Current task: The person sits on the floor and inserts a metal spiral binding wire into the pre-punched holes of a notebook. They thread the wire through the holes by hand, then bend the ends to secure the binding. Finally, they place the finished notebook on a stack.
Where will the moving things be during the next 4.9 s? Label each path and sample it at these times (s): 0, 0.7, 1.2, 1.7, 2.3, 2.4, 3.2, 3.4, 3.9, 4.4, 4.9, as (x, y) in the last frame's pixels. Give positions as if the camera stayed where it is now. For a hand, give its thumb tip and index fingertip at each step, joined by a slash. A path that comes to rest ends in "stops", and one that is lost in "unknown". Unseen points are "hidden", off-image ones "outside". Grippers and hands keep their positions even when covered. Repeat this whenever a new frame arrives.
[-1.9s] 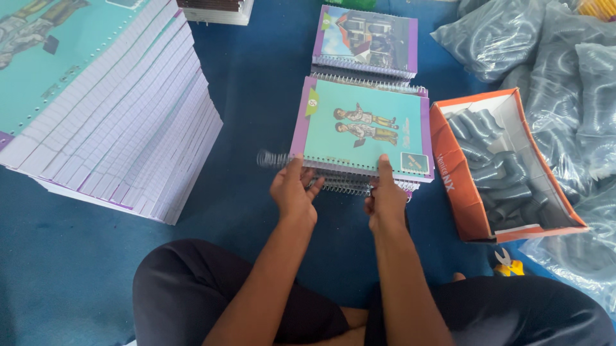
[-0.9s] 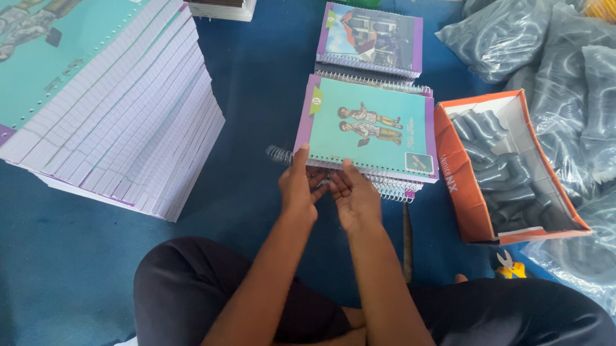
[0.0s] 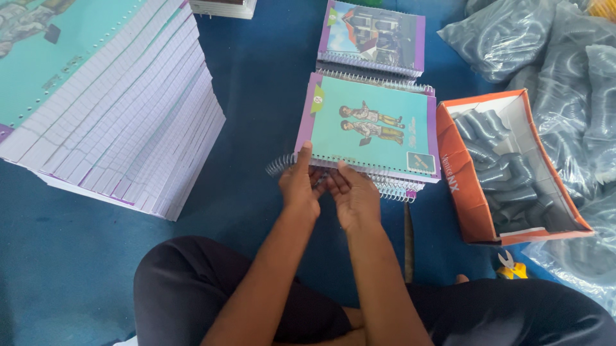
left hand: (307, 146)/(313, 156) (316, 151)/(313, 162) (307, 158)/(307, 155) (312, 147)/(309, 161) (325, 159)/(321, 159) (325, 156)/(321, 160) (326, 156)/(321, 160) (322, 156)/(319, 161) (305, 161)/(306, 160) (310, 156)/(310, 156) (305, 146)/(314, 156)
right hand: (344, 166)/(347, 165) (354, 163)/(351, 163) (359, 158)/(355, 169) (359, 168)/(356, 165) (364, 161)/(359, 168) (370, 163)/(366, 169) (392, 178)/(390, 182) (392, 171)/(388, 176) (394, 164)/(384, 178) (395, 153)/(369, 165) (367, 164)/(368, 165)

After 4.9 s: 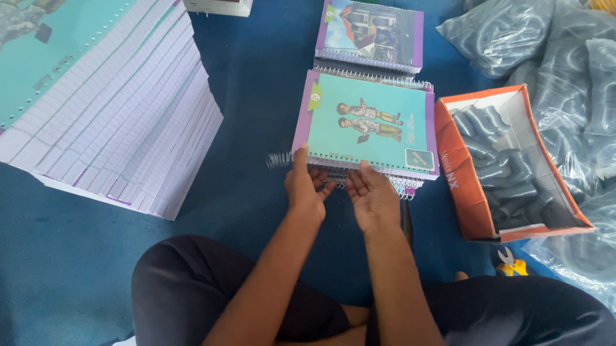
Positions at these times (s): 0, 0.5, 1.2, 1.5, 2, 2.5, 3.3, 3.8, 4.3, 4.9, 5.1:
left hand: (303, 148)/(313, 157) (303, 158)/(299, 158) (301, 147)/(311, 149) (306, 157)/(306, 155) (308, 145)/(309, 165) (322, 157)/(316, 154) (321, 154)/(318, 165) (322, 155)/(320, 163) (299, 156)/(303, 154) (306, 148)/(301, 158) (307, 144)/(309, 154)
right hand: (366, 165)/(367, 166) (382, 147)/(361, 172) (362, 163)/(364, 164) (368, 156)/(363, 168) (366, 167)/(362, 164) (368, 162)/(363, 168) (396, 180)/(393, 178) (399, 178)/(397, 178) (400, 167)/(385, 176) (398, 163)/(380, 177) (397, 159)/(374, 176)

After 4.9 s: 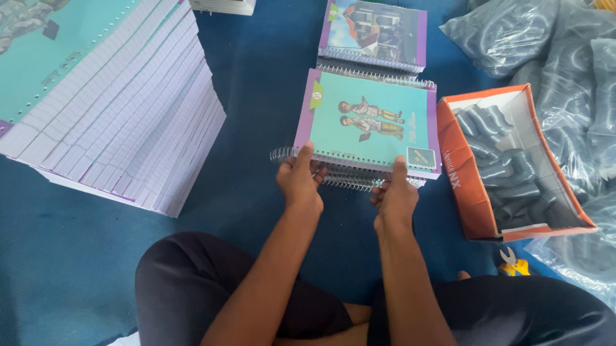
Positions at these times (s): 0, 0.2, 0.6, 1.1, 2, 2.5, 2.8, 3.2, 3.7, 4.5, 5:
left hand: (310, 145)/(304, 155) (311, 141)/(312, 151) (305, 154)/(302, 148) (312, 140)/(311, 152) (320, 144)/(321, 152) (332, 156)/(323, 156) (332, 147)/(327, 159) (315, 151)/(316, 153) (313, 151)/(313, 155) (312, 152)/(316, 154) (305, 149)/(311, 149)
right hand: (401, 160)/(384, 175) (400, 157)/(377, 174) (390, 164)/(380, 162) (379, 159)/(376, 169) (368, 164)/(371, 161) (376, 149)/(366, 169) (377, 160)/(374, 162) (389, 164)/(394, 176) (405, 172)/(398, 172) (408, 164)/(396, 173) (409, 155)/(385, 174)

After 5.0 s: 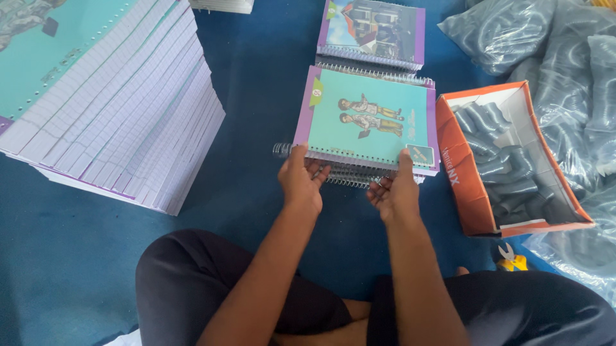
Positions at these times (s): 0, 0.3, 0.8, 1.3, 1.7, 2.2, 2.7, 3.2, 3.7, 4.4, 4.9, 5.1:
left hand: (303, 146)/(309, 146) (313, 146)/(310, 154) (299, 147)/(303, 146) (305, 144)/(304, 153) (299, 140)/(307, 147) (305, 145)/(302, 153) (322, 150)/(314, 148) (320, 149)/(313, 153) (321, 150)/(314, 154) (305, 147)/(304, 148) (298, 147)/(296, 154) (301, 140)/(304, 151)
right hand: (407, 151)/(383, 170) (409, 154)/(390, 162) (384, 157)/(380, 162) (392, 148)/(371, 169) (376, 165)/(374, 163) (380, 154)/(374, 160) (399, 152)/(385, 161) (407, 169)/(406, 168) (410, 163)/(402, 168) (412, 159)/(400, 167) (398, 153)/(387, 172) (402, 150)/(382, 159)

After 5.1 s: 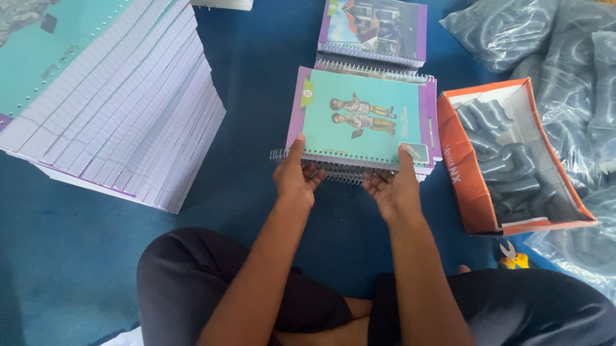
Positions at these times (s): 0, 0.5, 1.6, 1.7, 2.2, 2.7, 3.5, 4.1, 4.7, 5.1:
left hand: (301, 138)/(304, 149) (298, 155)/(297, 147) (329, 156)/(321, 153) (330, 154)/(322, 157) (307, 148)/(314, 151) (300, 142)/(305, 157) (301, 142)/(305, 155) (292, 151)/(297, 148) (296, 138)/(302, 149) (325, 155)/(318, 152)
right hand: (403, 147)/(383, 157) (387, 159)/(385, 162) (384, 150)/(378, 168) (385, 149)/(375, 165) (384, 154)/(376, 165) (407, 170)/(405, 165) (410, 163)/(401, 168) (409, 155)/(397, 171) (384, 160)/(379, 156) (392, 147)/(382, 168)

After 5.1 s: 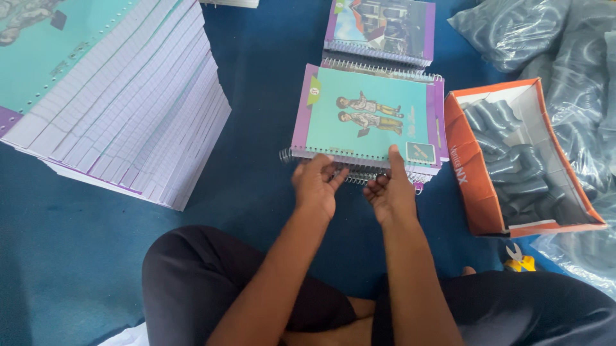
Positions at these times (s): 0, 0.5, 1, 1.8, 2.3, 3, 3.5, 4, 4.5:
left hand: (328, 155)/(321, 151) (323, 140)/(327, 153) (303, 147)/(308, 153) (306, 136)/(317, 151) (302, 147)/(307, 148) (293, 149)/(298, 149) (297, 142)/(301, 154) (319, 153)/(312, 150) (320, 139)/(320, 151)
right hand: (396, 148)/(386, 168) (382, 161)/(380, 156) (389, 145)/(379, 168) (418, 176)/(416, 172) (419, 160)/(409, 167) (424, 149)/(398, 172) (396, 160)/(388, 155) (390, 150)/(385, 165) (388, 162)/(385, 158)

